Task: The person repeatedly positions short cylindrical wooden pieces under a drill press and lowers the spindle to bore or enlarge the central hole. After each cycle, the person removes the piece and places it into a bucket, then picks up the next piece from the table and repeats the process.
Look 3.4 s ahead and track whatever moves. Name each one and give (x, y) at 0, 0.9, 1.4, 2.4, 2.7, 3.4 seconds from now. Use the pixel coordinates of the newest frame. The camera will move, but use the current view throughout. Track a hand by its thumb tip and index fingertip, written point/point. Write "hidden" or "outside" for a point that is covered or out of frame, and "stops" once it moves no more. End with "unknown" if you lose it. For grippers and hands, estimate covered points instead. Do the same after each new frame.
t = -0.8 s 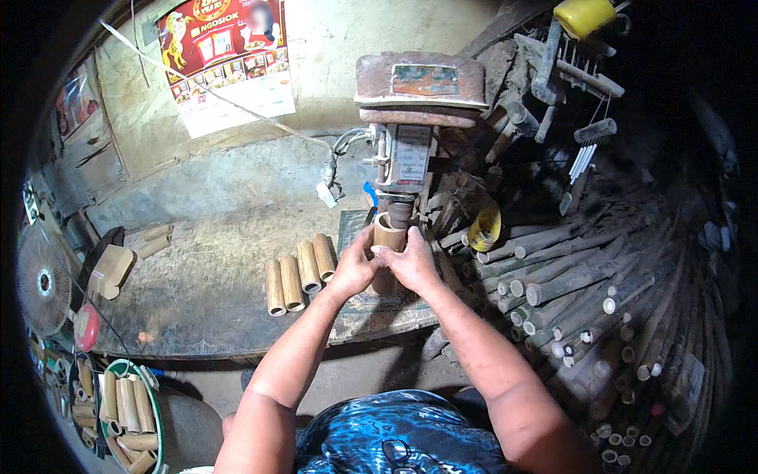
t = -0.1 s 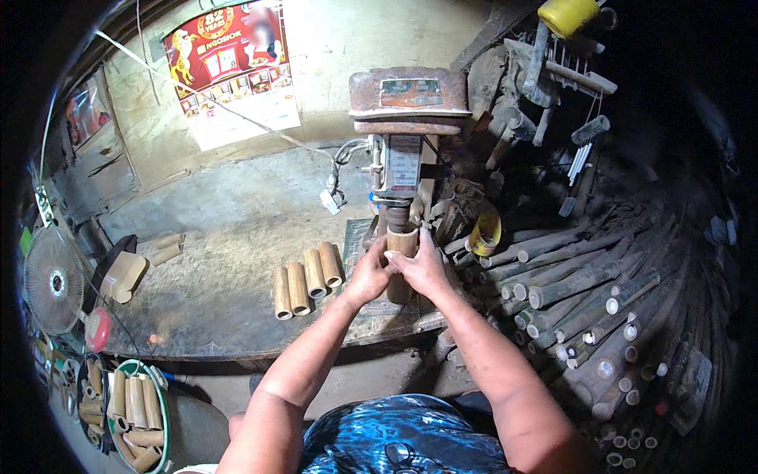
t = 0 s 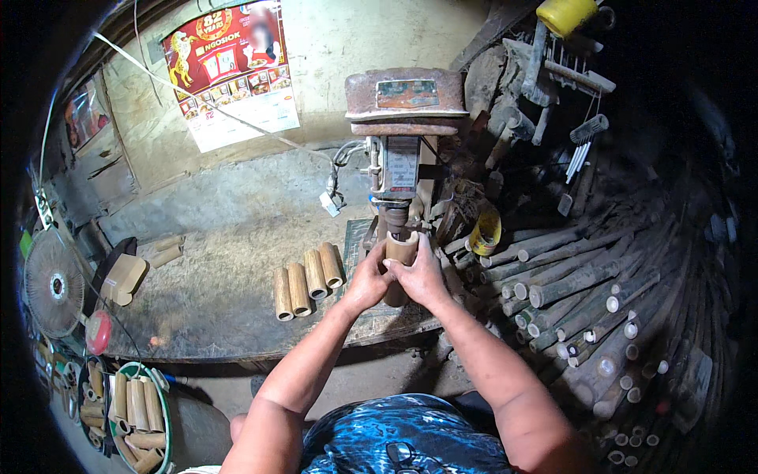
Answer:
short hollow bamboo tube: (399, 262) (403, 329) (398, 310) (401, 259) (389, 262) (277, 328)
left hand: (398, 269)/(392, 238) (388, 328)/(382, 301) (408, 308)/(390, 294) (409, 265)/(395, 237) (397, 269)/(383, 242) (259, 316)/(265, 314)
right hand: (387, 261)/(407, 235) (409, 304)/(417, 300) (408, 320)/(414, 303) (398, 272)/(409, 260) (390, 277)/(400, 260) (443, 335)/(447, 313)

